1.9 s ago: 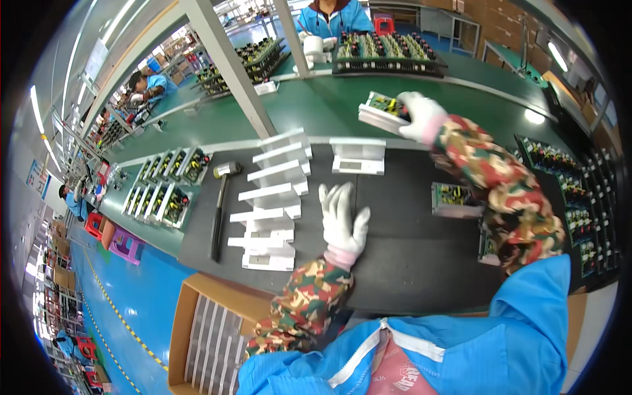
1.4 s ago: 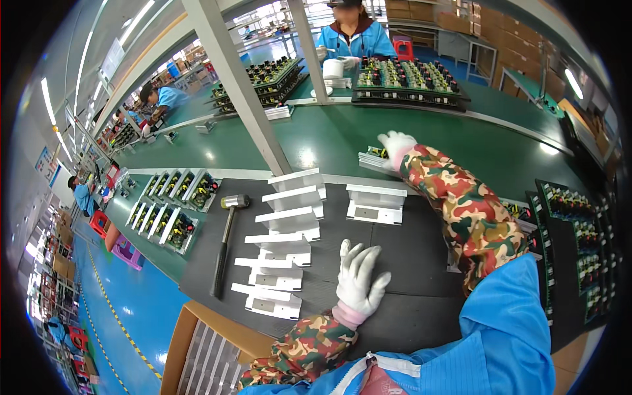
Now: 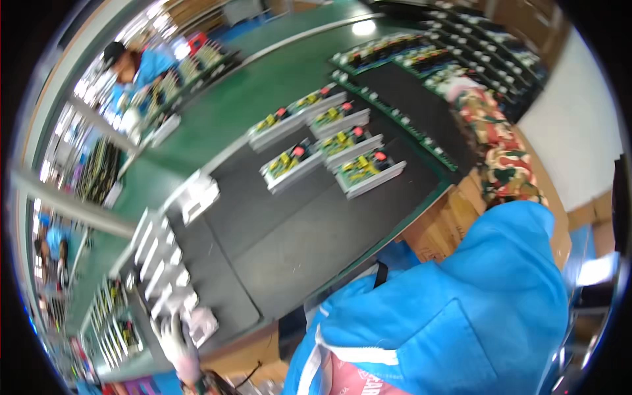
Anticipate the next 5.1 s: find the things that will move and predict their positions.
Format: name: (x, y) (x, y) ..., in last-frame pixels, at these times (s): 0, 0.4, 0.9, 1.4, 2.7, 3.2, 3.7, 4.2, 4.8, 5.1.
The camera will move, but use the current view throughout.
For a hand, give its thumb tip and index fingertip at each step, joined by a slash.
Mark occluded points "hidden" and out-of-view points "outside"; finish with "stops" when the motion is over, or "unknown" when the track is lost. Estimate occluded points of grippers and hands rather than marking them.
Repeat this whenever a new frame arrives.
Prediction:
aluminium channel housing: (200, 324) (280, 283) (283, 263) (283, 264) (279, 270) (300, 264) (299, 261) (306, 263) (244, 114) (241, 126)
green circuit board: hidden hidden (333, 239) (327, 248) (301, 258) (298, 262) (295, 259) (299, 262) (241, 108) (238, 121)
left hand: (185, 338)/(174, 324) (266, 271)/(263, 254) (277, 264)/(265, 247) (278, 265)/(266, 249) (232, 269)/(247, 248) (249, 267)/(262, 240) (293, 285)/(285, 277) (311, 282)/(303, 268) (225, 242)/(201, 236) (229, 245)/(206, 236)
right hand: (430, 89)/(434, 80) (440, 73)/(448, 69) (342, 241)/(345, 227) (335, 252)/(339, 236) (321, 271)/(303, 236) (319, 237)/(300, 207) (329, 274)/(330, 256) (332, 270)/(309, 255) (245, 109)/(238, 107) (246, 119)/(236, 113)

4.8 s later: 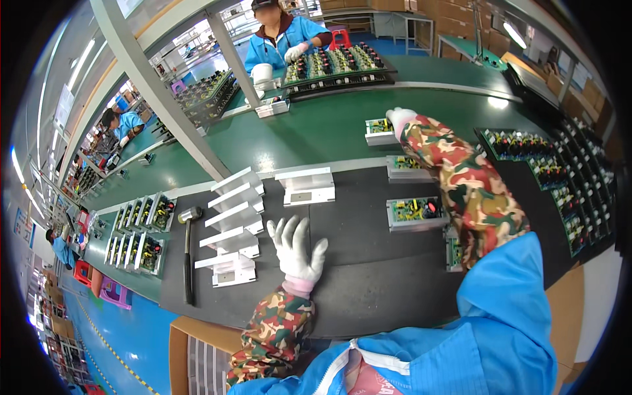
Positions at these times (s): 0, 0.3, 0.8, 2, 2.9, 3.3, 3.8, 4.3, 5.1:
aluminium channel housing: (385, 133) (375, 142) (371, 96) (371, 96) hidden hidden hidden hidden hidden
green circuit board: (385, 126) (374, 136) (369, 91) (369, 91) hidden hidden hidden hidden hidden
aluminium channel housing: (307, 187) (307, 187) (307, 187) (356, 272) (357, 283) (358, 288) (358, 288) (358, 288) (351, 292)
left hand: (321, 243)/(301, 223) (324, 248)/(305, 227) (322, 248)/(303, 228) (363, 280)/(354, 254) unknown
right hand: (391, 130)/(384, 124) (384, 139)/(377, 127) (346, 136)/(344, 122) (487, 140)/(491, 134) (424, 300)/(427, 287) (419, 306)/(425, 294) (417, 308)/(424, 297) (417, 320)/(417, 278) (414, 320)/(408, 286)

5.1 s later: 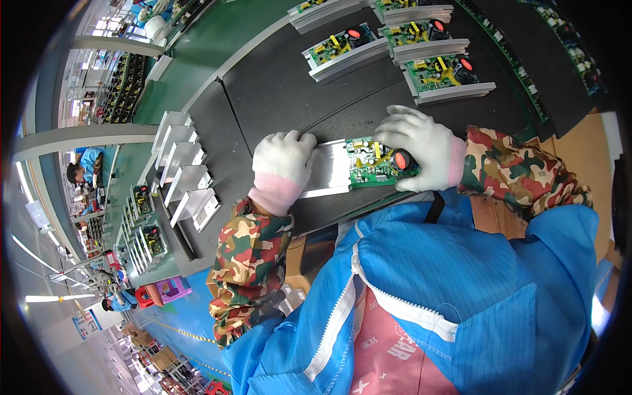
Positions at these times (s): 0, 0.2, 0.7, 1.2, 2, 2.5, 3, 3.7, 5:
aluminium channel housing: (320, 169) (320, 169) (321, 172) (321, 171) (322, 171) (321, 173) (316, 172) (307, 173) (355, 76)
green circuit board: (382, 161) (382, 162) (384, 165) (385, 162) (383, 165) (382, 166) (363, 164) (334, 162) (352, 69)
right hand: (401, 183)/(376, 141) (403, 185)/(380, 141) (400, 189)/(379, 146) (400, 186)/(381, 142) (404, 185)/(376, 143) (400, 188)/(378, 146) (380, 186)/(360, 138) (357, 142)/(341, 100) (327, 150)/(318, 109)

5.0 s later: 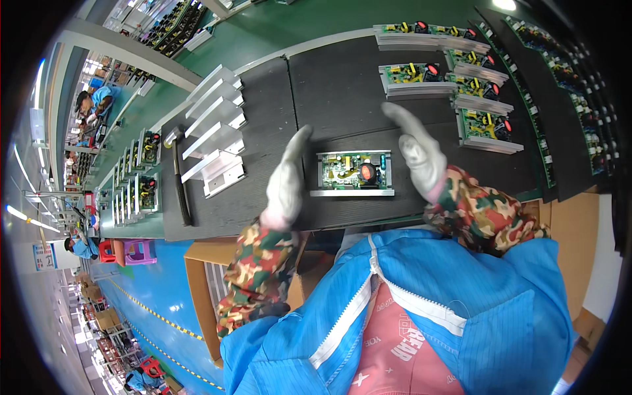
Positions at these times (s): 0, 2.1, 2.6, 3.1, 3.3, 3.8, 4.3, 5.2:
aluminium channel housing: (217, 173) (365, 168) (363, 167) (362, 169) (362, 170) (368, 172) (355, 171) (376, 173)
green circuit board: hidden hidden (430, 174) (418, 180) (417, 180) (397, 175) (395, 174) (377, 170)
left hand: (299, 164)/(315, 134) (374, 169)/(347, 124) (357, 165)/(352, 142) (357, 167)/(352, 144) (357, 167)/(351, 144) (362, 167)/(355, 140) (312, 152)/(331, 132) (354, 192)/(342, 151)
right hand: (389, 155)/(388, 118) (595, 135)/(600, 134) (436, 179)/(451, 171) (424, 187)/(437, 178) (420, 188)/(434, 175) (397, 184)/(413, 173) (404, 198)/(404, 154) (410, 189)/(416, 144)

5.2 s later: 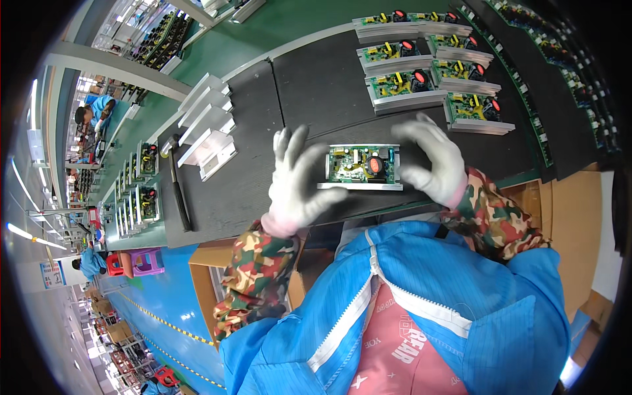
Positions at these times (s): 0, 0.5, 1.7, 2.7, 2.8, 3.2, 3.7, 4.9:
aluminium channel housing: (360, 168) (365, 167) (414, 120) stops
green circuit board: (361, 164) (365, 162) (413, 114) stops
aluminium channel housing: (209, 153) (209, 153) (314, 164) (341, 177) (340, 178) (339, 179) stops
left hand: (340, 189)/(324, 149) (355, 194)/(351, 174) (298, 152)/(297, 125) (324, 175)/(317, 151) stops
right hand: (395, 180)/(399, 134) (381, 196)/(385, 172) (571, 88)/(577, 88) (415, 190)/(422, 176) (411, 190)/(417, 175) (406, 194)/(413, 178) (406, 199)/(414, 182) (408, 205)/(415, 188)

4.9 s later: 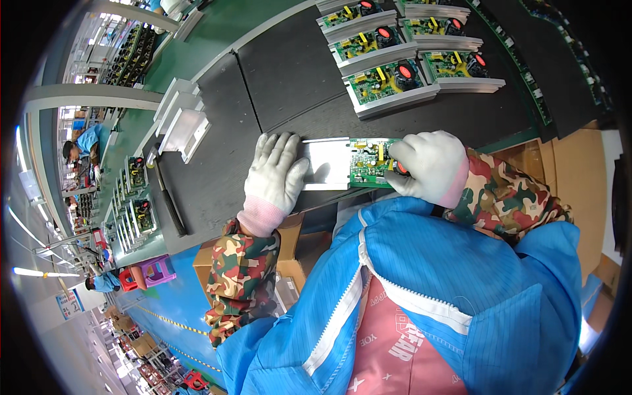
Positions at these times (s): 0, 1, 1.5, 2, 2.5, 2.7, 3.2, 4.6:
aluminium channel housing: (320, 165) (309, 165) (309, 168) (315, 168) (322, 166) (320, 172) (241, 39) outside
green circuit board: (381, 163) (348, 160) (315, 164) (314, 164) (324, 159) (324, 163) (249, 33) hidden
left hand: (302, 162)/(294, 137) (257, 154)/(278, 128) (235, 160)/(285, 127) (292, 186)/(273, 145) (318, 193)/(310, 173) (322, 192)/(315, 180) (218, 118)/(193, 113) (190, 123)/(159, 119)
right hand: (394, 179)/(400, 159) (362, 186)/(360, 137) (327, 160)/(326, 116) (347, 191)/(347, 127) (348, 193)/(353, 174) (352, 188)/(333, 149) (293, 35)/(266, 21) (318, 42)/(278, 29)

